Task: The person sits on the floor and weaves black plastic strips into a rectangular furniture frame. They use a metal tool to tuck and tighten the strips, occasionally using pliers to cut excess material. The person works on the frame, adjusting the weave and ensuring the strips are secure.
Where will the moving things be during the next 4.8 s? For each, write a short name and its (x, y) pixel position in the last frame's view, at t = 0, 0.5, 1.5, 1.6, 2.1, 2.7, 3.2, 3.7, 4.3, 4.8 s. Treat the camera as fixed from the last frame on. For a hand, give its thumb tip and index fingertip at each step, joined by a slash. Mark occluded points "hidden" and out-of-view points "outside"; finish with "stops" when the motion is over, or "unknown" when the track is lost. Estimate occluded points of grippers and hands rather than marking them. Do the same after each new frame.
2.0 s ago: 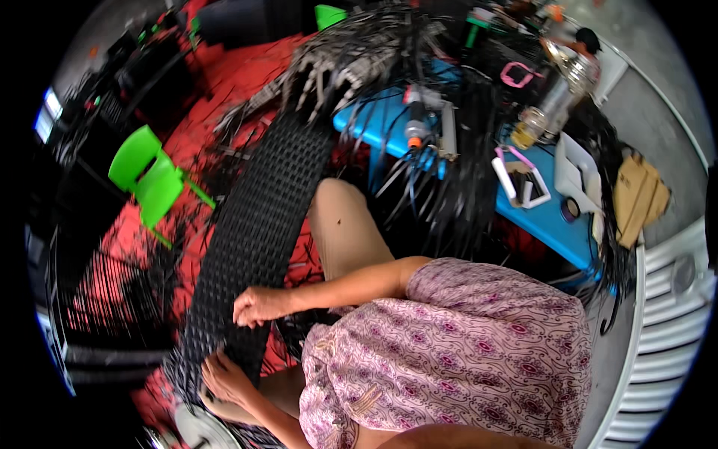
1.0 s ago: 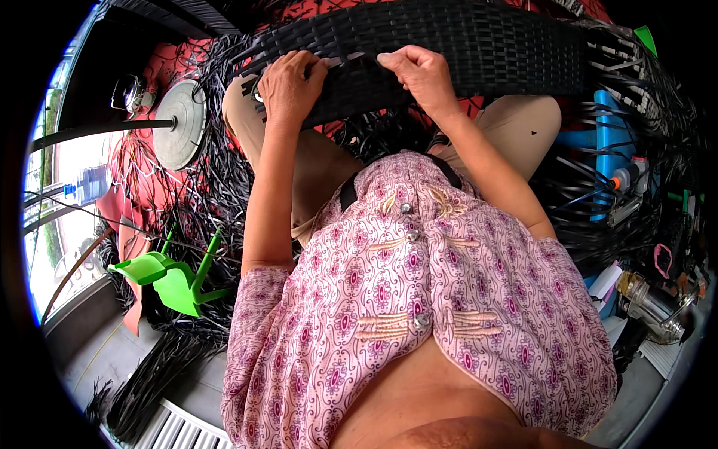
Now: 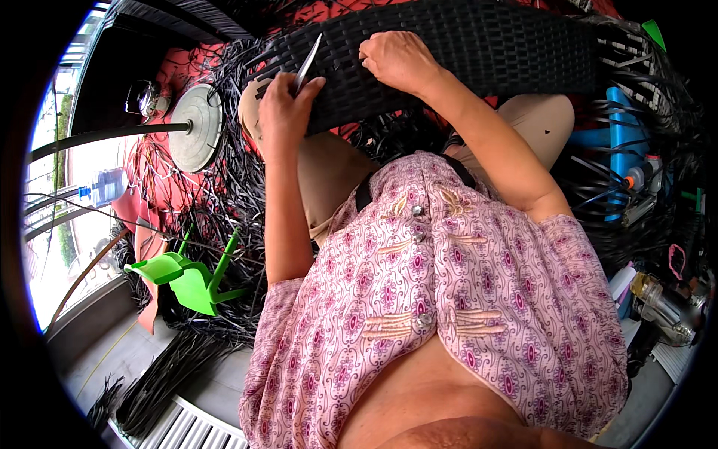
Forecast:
pointed metal weaving tool: (307, 63) (317, 50) (296, 87) (297, 84) (304, 81) (312, 77) (293, 90) (319, 59) (263, 95) (272, 84)
left hand: (316, 81)/(301, 89) (324, 70)/(313, 78) (283, 94)/(279, 91) (283, 92)/(277, 88) (292, 86)/(288, 85) (308, 78)/(300, 78) (279, 91)/(276, 93) (316, 76)/(298, 80) (269, 101)/(263, 100) (269, 102)/(264, 112)
right hand: (364, 62)/(370, 55) (366, 64)/(359, 40) (384, 30)/(373, 33) (383, 31)/(372, 34) (381, 34)/(372, 35) (355, 63)/(361, 66) (328, 69)/(335, 65) (329, 69)/(336, 66) (315, 58)/(313, 47) (317, 53)/(313, 56)

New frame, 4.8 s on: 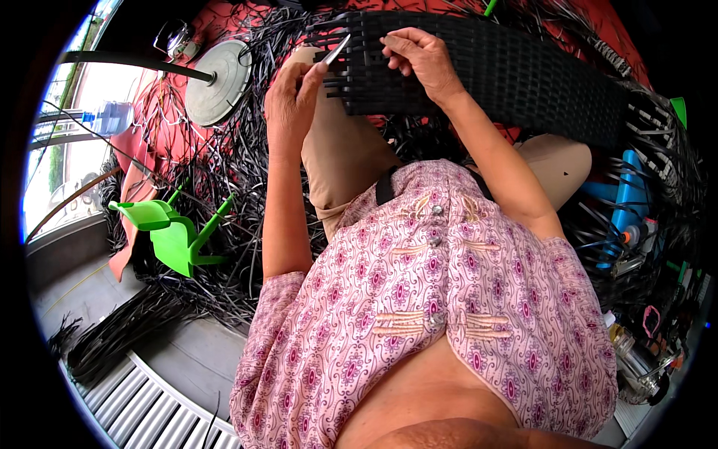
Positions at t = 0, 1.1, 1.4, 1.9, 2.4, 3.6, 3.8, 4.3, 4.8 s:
black woven furniture frame: (482, 70) (478, 67) (479, 66) (476, 64) (475, 63) (485, 64) (492, 65) (486, 61) (464, 60)
pointed metal weaving tool: (333, 53) (321, 67) (307, 51) hidden hidden (321, 36) (310, 41) (299, 54) (162, 114)
left hand: (326, 69)/(314, 78) (315, 71)/(303, 70) (319, 67)/(306, 65) (336, 65)/(313, 38) (327, 66)/(306, 43) (320, 58)/(328, 53) (317, 59)/(324, 51) (285, 62)/(284, 70) (178, 111)/(175, 111)
right hand: (388, 39)/(381, 41) (381, 43)/(376, 45) (379, 45)/(375, 49) (383, 56)/(386, 61) (357, 58)/(365, 59) (348, 62)/(357, 61) (342, 83)/(352, 60) (375, 90)/(365, 68) (392, 83)/(375, 56)

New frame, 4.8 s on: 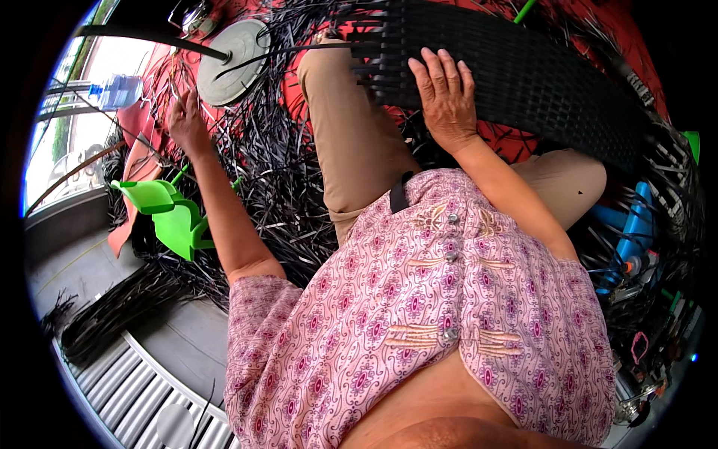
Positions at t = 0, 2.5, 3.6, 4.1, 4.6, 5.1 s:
black woven furniture frame: (505, 76) (547, 2) (535, 38) (507, 46) (513, 62) (517, 44)
pointed metal weaving tool: (176, 92) (456, 73) (386, 59) (358, 56) (361, 71) hidden
left hand: (194, 90)/(190, 90) (468, 78)/(468, 91) (405, 7)/(398, 27) (379, 56)/(377, 60) (386, 74)/(380, 91) (367, 78)/(361, 68)

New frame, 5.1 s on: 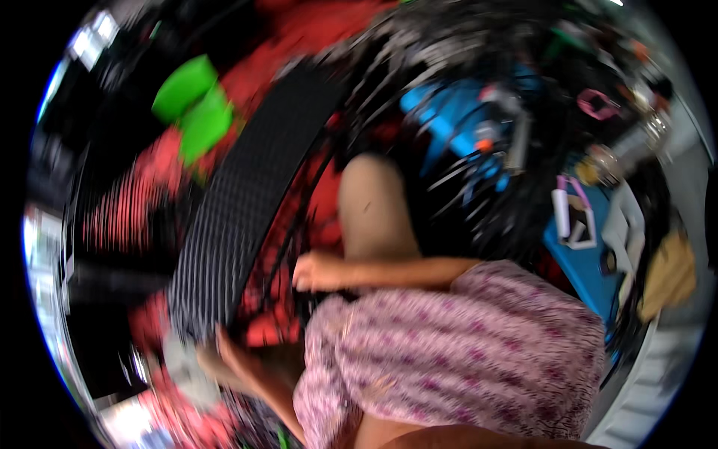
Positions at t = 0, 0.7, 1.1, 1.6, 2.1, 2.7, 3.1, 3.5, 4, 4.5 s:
black woven furniture frame: (249, 196) (250, 181) (247, 191) (248, 190) (245, 175) (255, 176) (277, 221) (290, 229) (303, 222) (302, 229)
pointed metal weaving tool: hidden hidden (214, 352) (312, 210) (542, 137) hidden hidden hidden hidden hidden
left hand: (229, 332)/(224, 327) (191, 315)/(206, 310) (219, 338)/(222, 324) (281, 220)/(292, 206) (169, 214)/(169, 218) (189, 223)/(182, 229) (224, 242)/(211, 246) (268, 193)/(253, 191) (265, 185)/(260, 176) (286, 188)/(278, 178)
right hand: (298, 283)/(296, 281) (300, 301)/(296, 293) (300, 309)/(295, 297) (350, 240)/(343, 242) (514, 152)/(531, 144) (337, 199)/(341, 188) (330, 212)/(327, 228) (337, 223)/(331, 242) (426, 158)/(428, 154) (349, 206)/(344, 220)

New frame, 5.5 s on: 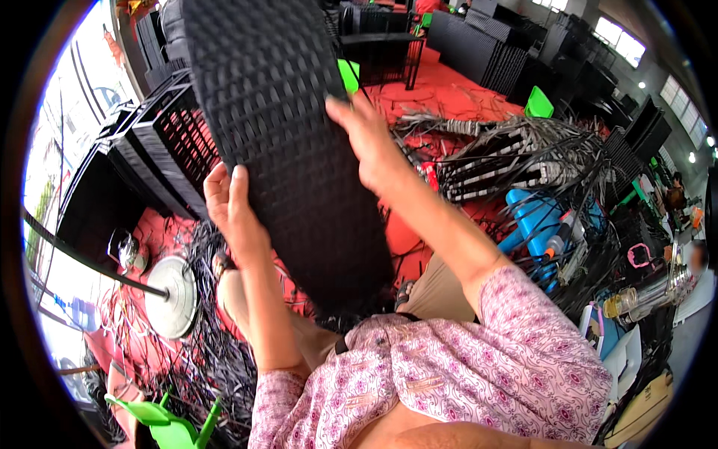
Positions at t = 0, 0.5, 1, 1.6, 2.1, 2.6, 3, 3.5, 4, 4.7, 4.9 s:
black woven furniture frame: (286, 140) (306, 222) (314, 233) (328, 246) (326, 236) (310, 238) (299, 241) (274, 250) (257, 256) (257, 251) (265, 248)
left hand: (246, 171)/(234, 163) (320, 248)/(319, 247) (322, 259)/(325, 266) (325, 278)/(334, 278) (333, 298)/(326, 286) (318, 283)/(313, 255) (289, 274)/(286, 262) (199, 269)/(194, 266) (196, 275)/(189, 277) (194, 278)/(189, 281) (196, 276)/(195, 281)
right hand: (331, 108)/(326, 94) (272, 185)/(275, 173) (303, 198)/(312, 189) (304, 212)/(320, 209) (319, 220)/(322, 204) (354, 271)/(336, 243) (356, 270)/(338, 244) (266, 249)/(262, 217) (236, 260)/(222, 216) (236, 260)/(221, 220) (234, 261)/(223, 222)

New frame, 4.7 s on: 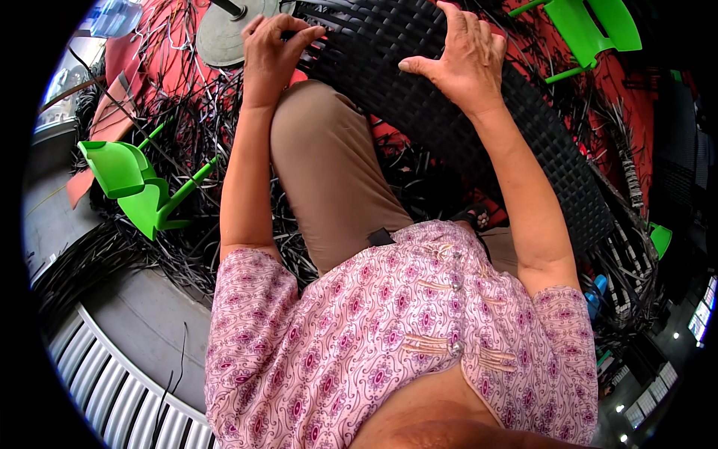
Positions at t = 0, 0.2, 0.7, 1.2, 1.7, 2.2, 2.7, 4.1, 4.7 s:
black woven furniture frame: (471, 99) (475, 100) (477, 102) (475, 102) (449, 91) (413, 74) (433, 81) (456, 90) (456, 93)
left hand: (321, 32)/(308, 31) (324, 31)/(313, 34) (319, 29)/(305, 29) (318, 31)/(312, 29) (319, 39)/(312, 33) (321, 45)/(302, 40) (320, 45)/(313, 37) (329, 35)/(324, 30) (305, 21)/(304, 14)
right hand: (412, 61)/(449, 5) (409, 62)/(447, 8) (412, 44)/outside (409, 83)/(409, 62) (407, 79)/(417, 72) (406, 81)/(410, 80) (398, 75)/(415, 80) (397, 63)/(413, 69) (399, 58)/(419, 69)

